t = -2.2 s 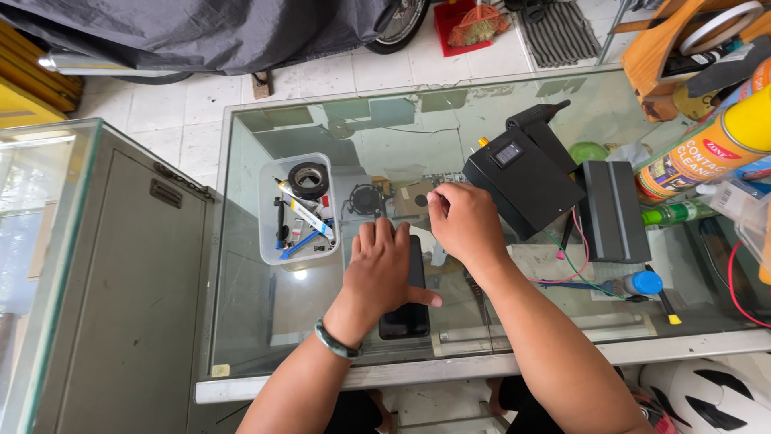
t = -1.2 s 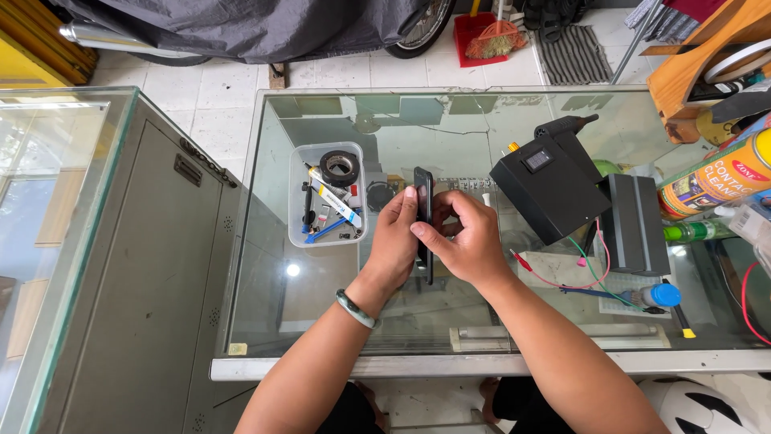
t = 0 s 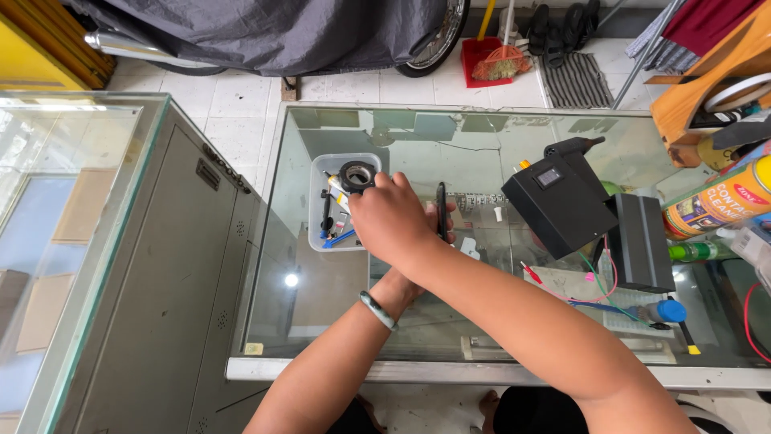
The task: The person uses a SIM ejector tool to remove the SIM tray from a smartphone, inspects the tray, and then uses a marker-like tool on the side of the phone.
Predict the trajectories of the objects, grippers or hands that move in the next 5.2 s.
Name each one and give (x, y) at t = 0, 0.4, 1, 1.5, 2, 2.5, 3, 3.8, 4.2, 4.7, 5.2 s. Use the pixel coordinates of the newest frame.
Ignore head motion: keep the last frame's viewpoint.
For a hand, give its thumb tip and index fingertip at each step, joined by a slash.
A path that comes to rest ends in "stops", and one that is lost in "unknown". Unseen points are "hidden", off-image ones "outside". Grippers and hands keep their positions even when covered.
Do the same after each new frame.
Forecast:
black smartphone: (442, 219) (441, 220) (432, 224) (418, 217) (421, 213) (420, 212) (433, 207) (443, 222) (445, 226) stops
flat metal pry tool with white, blue and yellow handle: (341, 199) (405, 194) (514, 186) (516, 240) (508, 255) (496, 270) (499, 273) (492, 296) (482, 309) (487, 300) (489, 300)
left hand: (436, 202)/(458, 205) (431, 202)/(451, 202) (406, 187)/(440, 195) (387, 180)/(417, 180) (381, 182)/(416, 187) (386, 189)/(414, 182) (435, 208)/(417, 180) (430, 229)/(437, 176) (435, 241)/(442, 203) (449, 237)/(440, 209) (455, 234)/(438, 211)
right hand: (362, 211)/(367, 214) (361, 213)/(358, 219) (495, 199)/(504, 174) (517, 231)/(500, 234) (485, 249)/(486, 227) (469, 252)/(475, 238) (478, 250)/(479, 240) (468, 267)/(463, 263) (460, 272)/(452, 273) (468, 268)/(459, 270) (472, 270)/(463, 268)

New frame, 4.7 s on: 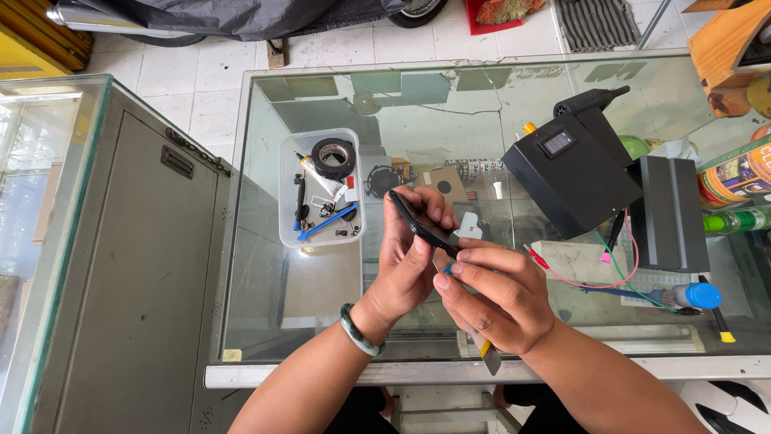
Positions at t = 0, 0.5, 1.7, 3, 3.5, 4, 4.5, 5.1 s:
black smartphone: (422, 225) (425, 225) (454, 250) (387, 206) (387, 204) (385, 207) (383, 211) (384, 219)
flat metal pry tool with white, blue and yellow handle: (470, 317) (472, 317) (512, 211) (509, 283) (497, 277) (462, 292) (462, 292) (475, 292)
left hand: (423, 240)/(416, 202) (431, 237)/(413, 204) (472, 274)/(442, 264) (332, 188)/(383, 165) (334, 193)/(370, 174) (326, 207)/(355, 177) (328, 219)/(349, 186) (349, 226)/(360, 204)
right hand: (447, 277)/(434, 283) (452, 279)/(440, 280) (495, 182)/(479, 183) (506, 288)/(516, 218) (468, 250)/(478, 236) (444, 256)/(440, 253) (445, 254)/(438, 253) (451, 242)/(445, 243)

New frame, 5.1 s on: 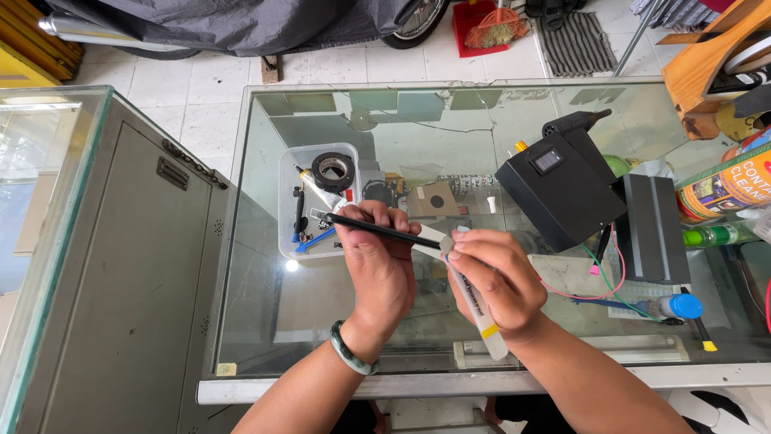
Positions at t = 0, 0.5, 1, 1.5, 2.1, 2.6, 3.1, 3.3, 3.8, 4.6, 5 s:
black smartphone: (384, 231) (399, 231) (400, 232) (399, 236) (396, 246) (396, 247) (401, 251) (400, 252) (407, 255) (408, 261) (407, 266)
flat metal pry tool with white, blue and yellow handle: (475, 301) (477, 307) (476, 308) (488, 312) (497, 319) (495, 319) (492, 320) (492, 320) (487, 332) (508, 330) (510, 330)
left hand: (351, 238)/(361, 216) (414, 232)/(388, 222) (419, 233)/(393, 223) (422, 241)/(386, 225) (414, 252)/(371, 240) (417, 254)/(371, 243) (430, 256)/(381, 246) (440, 259)/(391, 247) (438, 265)/(393, 251) (444, 272)/(392, 254) (447, 275)/(391, 258)
right hand: (451, 253)/(445, 254) (456, 260)/(453, 265) (456, 259)/(453, 268) (462, 255)/(463, 263) (466, 258)/(465, 271) (465, 260)/(464, 270) (465, 263)/(463, 271) (465, 263)/(464, 271) (460, 279)/(471, 286) (467, 281)/(479, 280) (470, 278)/(480, 276)

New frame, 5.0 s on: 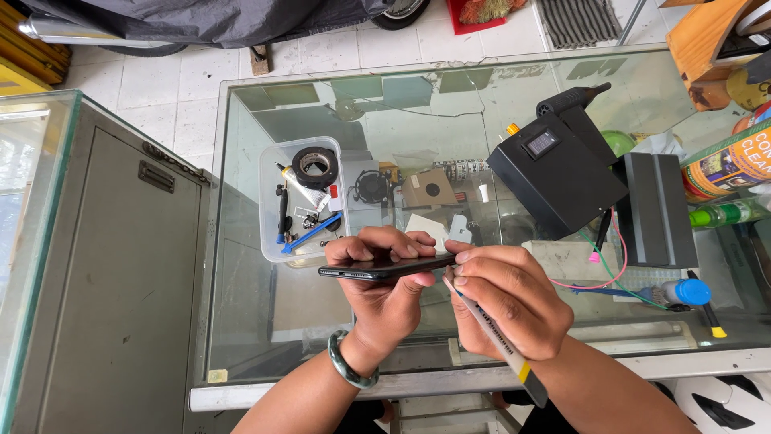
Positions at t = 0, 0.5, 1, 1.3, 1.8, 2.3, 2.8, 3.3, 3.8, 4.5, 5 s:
black smartphone: (387, 268) (387, 266) (385, 253) (389, 230) (384, 230) (380, 220) (383, 220) (407, 225) (499, 267) (418, 252) (421, 265)
flat metal pry tool with white, blue and yellow handle: (495, 334) (511, 317) (507, 304) (508, 243) (511, 271) (532, 207) (523, 189) (546, 220) (576, 200) (503, 241) (501, 278)
left hand: (428, 276)/(370, 259) (429, 271)/(369, 260) (421, 258)/(366, 252) (433, 230)/(384, 225) (414, 228)/(374, 217) (390, 210)/(357, 199) (395, 211)/(362, 200) (407, 221)/(390, 207) (375, 227)/(465, 270) (389, 215)/(423, 213) (389, 234)/(418, 222)
right hand: (452, 278)/(462, 277) (456, 262)/(460, 271) (450, 252)/(453, 261) (443, 232)/(453, 235) (445, 242)/(455, 239) (497, 216)/(483, 203) (488, 220)/(514, 213) (521, 209)/(537, 205) (565, 174)/(534, 171) (473, 244)/(459, 234) (455, 285)/(444, 272)

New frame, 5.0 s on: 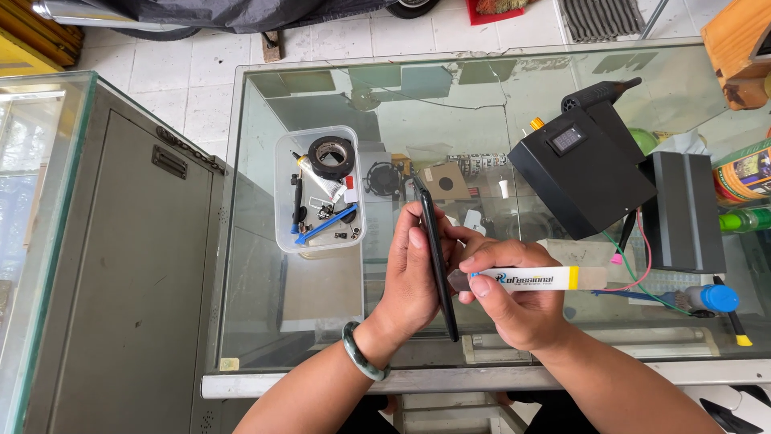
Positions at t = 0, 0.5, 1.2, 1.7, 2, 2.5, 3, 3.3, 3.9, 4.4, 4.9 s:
black smartphone: (438, 262) (441, 261) (442, 258) (441, 258) (440, 259) (452, 261) (455, 275) (469, 302) (430, 256) (405, 232) (413, 229)
flat metal pry tool with white, blue and yellow handle: (526, 278) (528, 279) (541, 280) (541, 266) (545, 270) (599, 249) (577, 311) (584, 341) (595, 290) (517, 292) (485, 309)
left hand: (408, 229)/(437, 217) (413, 230)/(441, 220) (426, 238)/(447, 231) (424, 235)/(437, 225) (422, 236)/(433, 225) (432, 235)/(471, 212) (448, 344)/(510, 241) (448, 365)/(512, 271) (389, 239)/(452, 217) (341, 192)/(370, 185) (334, 203)/(382, 202)
right hand: (477, 283)/(466, 270) (482, 280)/(469, 273) (477, 270)/(471, 263) (470, 261)/(464, 260) (472, 268)/(466, 271) (544, 220)/(546, 207) (508, 292)/(513, 271) (523, 316)/(535, 293) (545, 257)/(535, 242) (472, 261)/(471, 248) (460, 257)/(462, 261)

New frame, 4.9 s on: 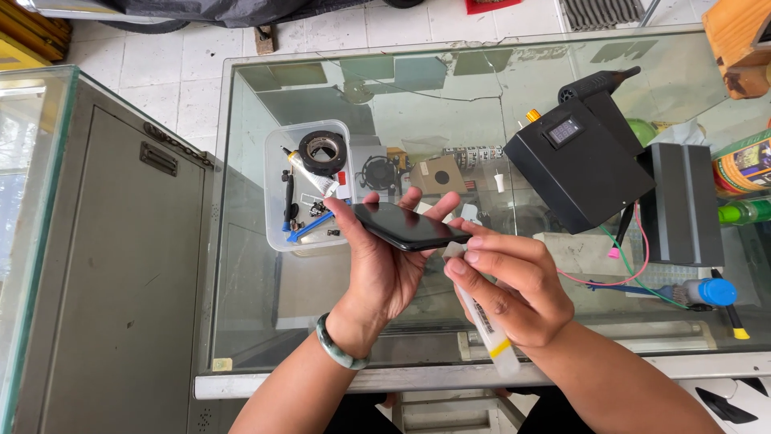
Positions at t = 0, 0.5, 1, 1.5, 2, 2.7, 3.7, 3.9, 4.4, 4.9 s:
black smartphone: (407, 227) (453, 216) (459, 229) (455, 236) (452, 242) (438, 247) (439, 257) (440, 257) (436, 251) (427, 244)
flat metal pry tool with white, blue and yellow handle: (481, 310) (515, 294) (509, 304) (516, 314) (532, 329) (532, 346) (540, 366) (541, 365) (534, 347) (567, 345)
left hand: (326, 202)/(375, 200) (405, 203)/(426, 214) (388, 211)/(419, 223) (391, 214)/(423, 231) (391, 217)/(418, 229) (393, 227)/(400, 230) (397, 240)/(404, 231) (400, 239)/(405, 232) (390, 232)/(402, 228) (377, 223)/(403, 223)
right hand: (455, 256)/(456, 261) (505, 222)/(498, 242) (488, 238)/(492, 256) (491, 244)/(496, 262) (501, 251)/(496, 263) (488, 269)/(495, 276) (494, 281)/(501, 289) (495, 281)/(502, 289) (495, 273)/(487, 276) (509, 261)/(496, 254)

